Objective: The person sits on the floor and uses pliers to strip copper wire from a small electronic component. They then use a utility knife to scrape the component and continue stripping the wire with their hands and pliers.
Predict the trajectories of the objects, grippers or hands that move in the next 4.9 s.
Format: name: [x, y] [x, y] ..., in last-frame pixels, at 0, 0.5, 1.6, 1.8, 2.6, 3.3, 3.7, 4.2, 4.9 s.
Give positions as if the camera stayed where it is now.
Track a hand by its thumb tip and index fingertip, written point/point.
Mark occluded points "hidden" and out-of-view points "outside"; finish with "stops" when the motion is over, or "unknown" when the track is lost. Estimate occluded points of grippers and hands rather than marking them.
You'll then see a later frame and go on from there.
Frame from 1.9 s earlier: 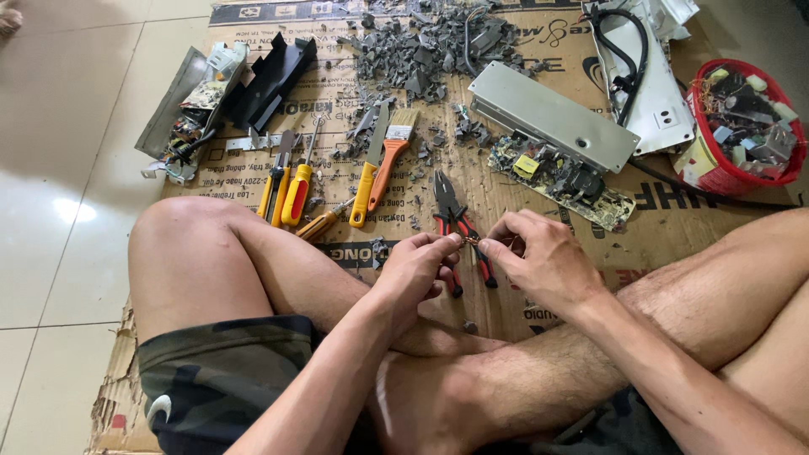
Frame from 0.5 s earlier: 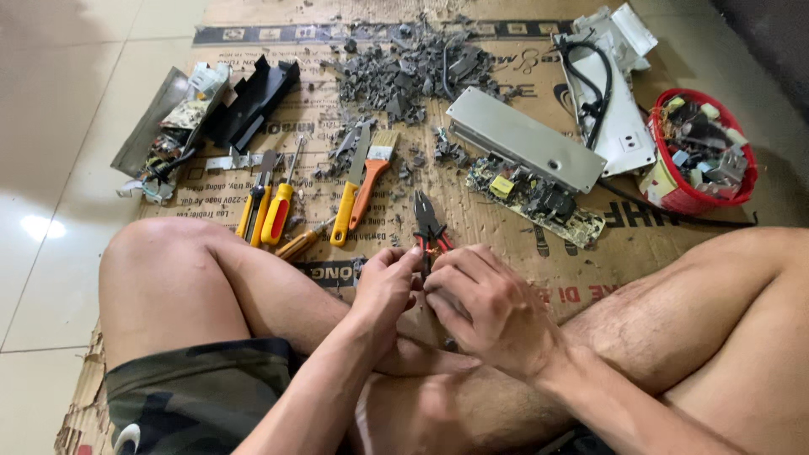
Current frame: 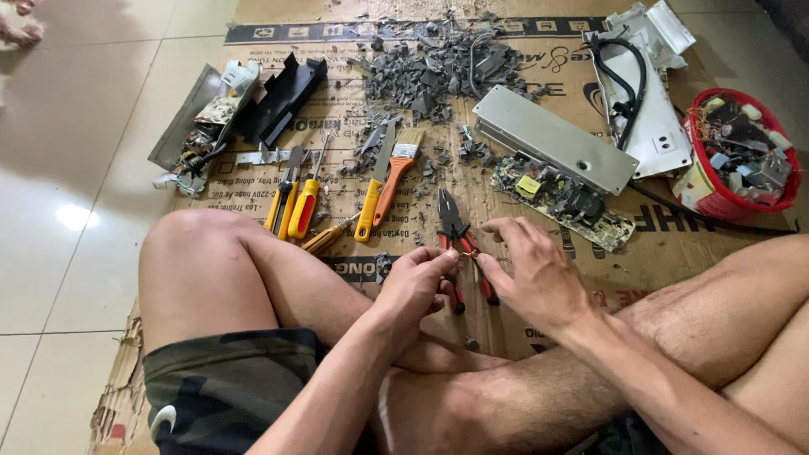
right hand: [487, 259]/[486, 232] [489, 259]/[492, 256] [482, 262]/[491, 265] [476, 269]/[483, 270] [487, 254]/[498, 259] stops

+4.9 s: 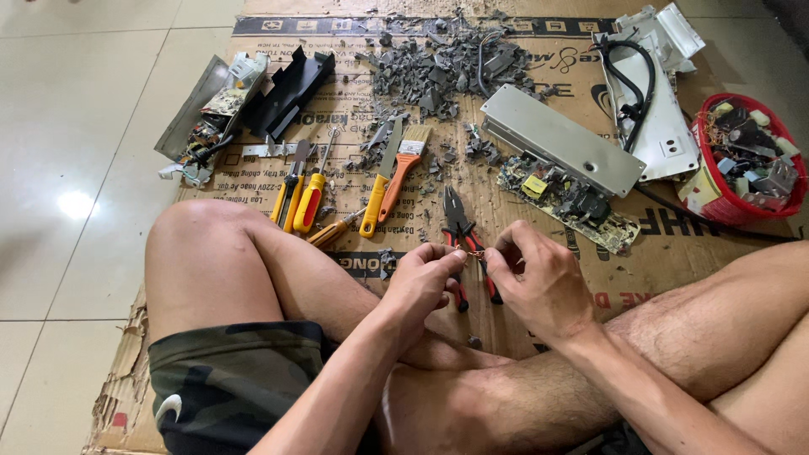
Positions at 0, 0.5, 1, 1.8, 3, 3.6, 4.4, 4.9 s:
small copper-wound coil component: [475, 254] [474, 255] [472, 256] [479, 252] [482, 242] [477, 232] [481, 231] [477, 254]
left hand: [465, 256]/[464, 259] [462, 254]/[461, 256] [466, 256]/[463, 260] [477, 256]/[474, 258] [479, 240]/[476, 242] [470, 233]/[473, 231] [474, 231]/[475, 230] [472, 251]/[472, 251]
right hand: [489, 252]/[499, 256] [489, 257]/[494, 265] [478, 257]/[486, 267] [487, 260]/[497, 276] [488, 241]/[491, 253] [485, 235]/[476, 240] [488, 234]/[491, 253] [490, 253]/[488, 271]

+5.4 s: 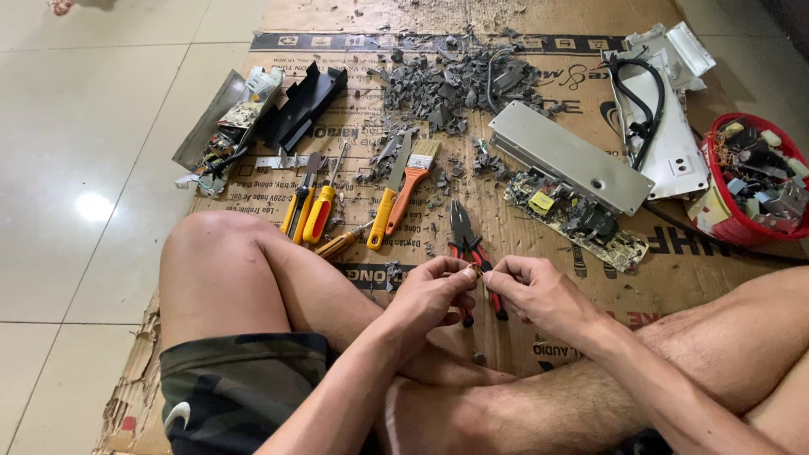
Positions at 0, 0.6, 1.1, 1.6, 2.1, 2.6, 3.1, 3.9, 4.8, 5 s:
small copper-wound coil component: [478, 270] [481, 273] [481, 275] [476, 274] [478, 268] [504, 194] [542, 219] [534, 240] [524, 252] [523, 249]
left hand: [476, 273]/[475, 272] [478, 273]/[478, 274] [478, 274]/[479, 277] [473, 269]/[477, 275] [475, 266]/[475, 274] [509, 191]/[500, 199] [542, 227]/[535, 228] [534, 243]/[533, 247] [523, 258]/[520, 259] [519, 250]/[517, 253]
right hand: [484, 275]/[493, 295] [488, 279]/[495, 297] [487, 279]/[499, 298] [483, 273]/[490, 281] [492, 266]/[491, 265] [509, 191]/[507, 193] [550, 214]/[543, 227] [536, 235]/[537, 237] [524, 255]/[522, 257] [526, 250]/[521, 250]

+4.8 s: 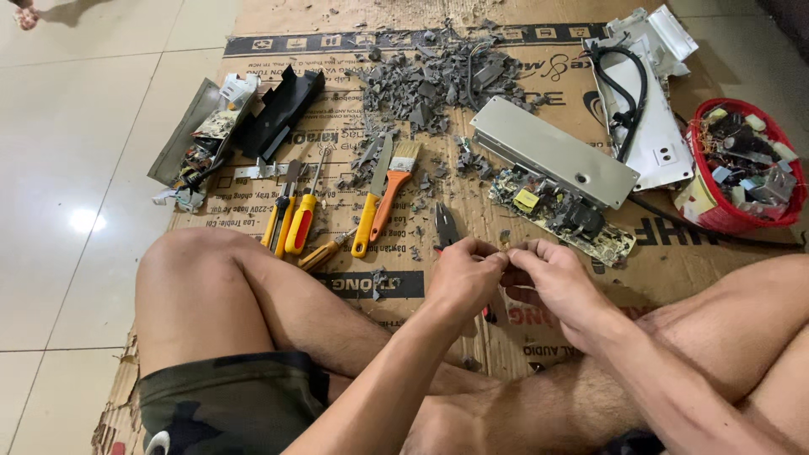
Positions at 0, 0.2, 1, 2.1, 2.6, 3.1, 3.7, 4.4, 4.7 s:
small copper-wound coil component: [507, 255] [506, 252] [506, 254] [482, 251] [498, 245] [499, 252] [497, 258] [491, 255] [492, 253]
left hand: [505, 262]/[503, 262] [500, 255]/[500, 256] [498, 255]/[499, 263] [478, 254]/[478, 254] [491, 242]/[498, 250] [492, 254]/[498, 264] [491, 265]/[495, 269] [480, 254]/[478, 260] [486, 250]/[481, 252]
right hand: [507, 258]/[506, 260] [509, 253]/[504, 253] [512, 257]/[507, 256] [498, 268]/[494, 262] [490, 258]/[490, 267] [502, 263]/[497, 271] [499, 265]/[492, 271] [498, 260]/[488, 272] [495, 259]/[487, 268]

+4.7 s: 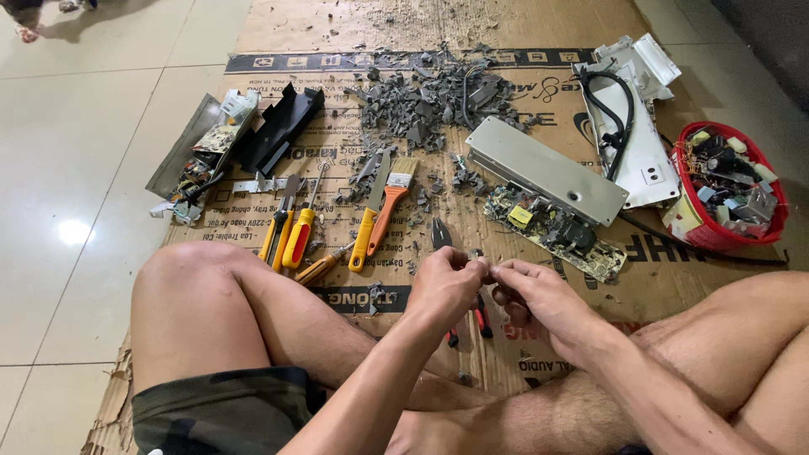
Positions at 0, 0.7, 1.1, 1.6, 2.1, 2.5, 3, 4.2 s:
small copper-wound coil component: [488, 268] [492, 268] [500, 277] [495, 268] [488, 259] [505, 248] [503, 245] [483, 307]
left hand: [482, 265]/[478, 267] [484, 260]/[479, 270] [430, 238]/[413, 242] [406, 221]/[404, 237] [480, 253]/[480, 261] [504, 245]/[501, 250] [501, 243]/[496, 248] [482, 305]/[478, 317]
right hand: [491, 274]/[484, 283] [491, 271]/[487, 282] [500, 270]/[493, 280] [495, 268]/[491, 287] [505, 262]/[504, 285] [522, 254]/[523, 272] [522, 252]/[519, 264] [488, 308]/[484, 305]

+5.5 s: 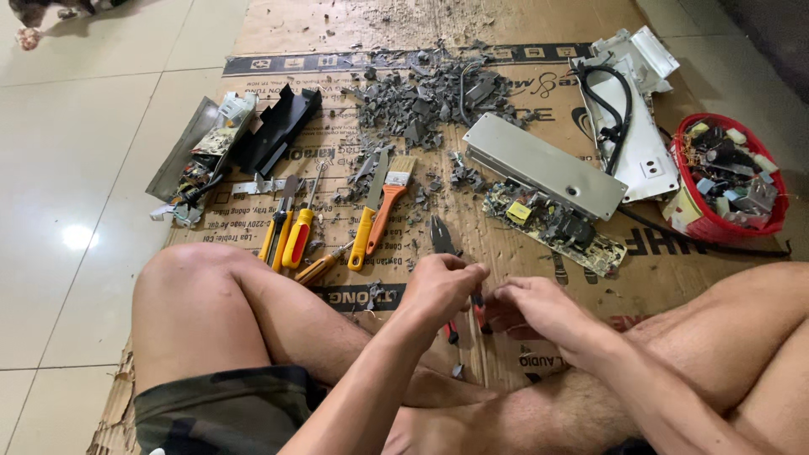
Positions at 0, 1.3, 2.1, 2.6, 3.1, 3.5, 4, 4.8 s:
small copper-wound coil component: [487, 272] [485, 238] [495, 267] [489, 247] [494, 253] [493, 255] [497, 257] [485, 267]
left hand: [484, 272]/[481, 279] [482, 241]/[484, 252] [490, 262]/[490, 260] [482, 260]/[488, 266] [476, 266]/[481, 272] [485, 266]/[481, 269] [481, 272]/[483, 274] [475, 275]/[479, 296]
right hand: [496, 294]/[478, 302] [505, 262]/[498, 277] [511, 255]/[496, 271] [513, 248]/[495, 263] [496, 262]/[486, 249] [498, 262]/[493, 255] [507, 260]/[497, 264] [489, 266]/[482, 264]

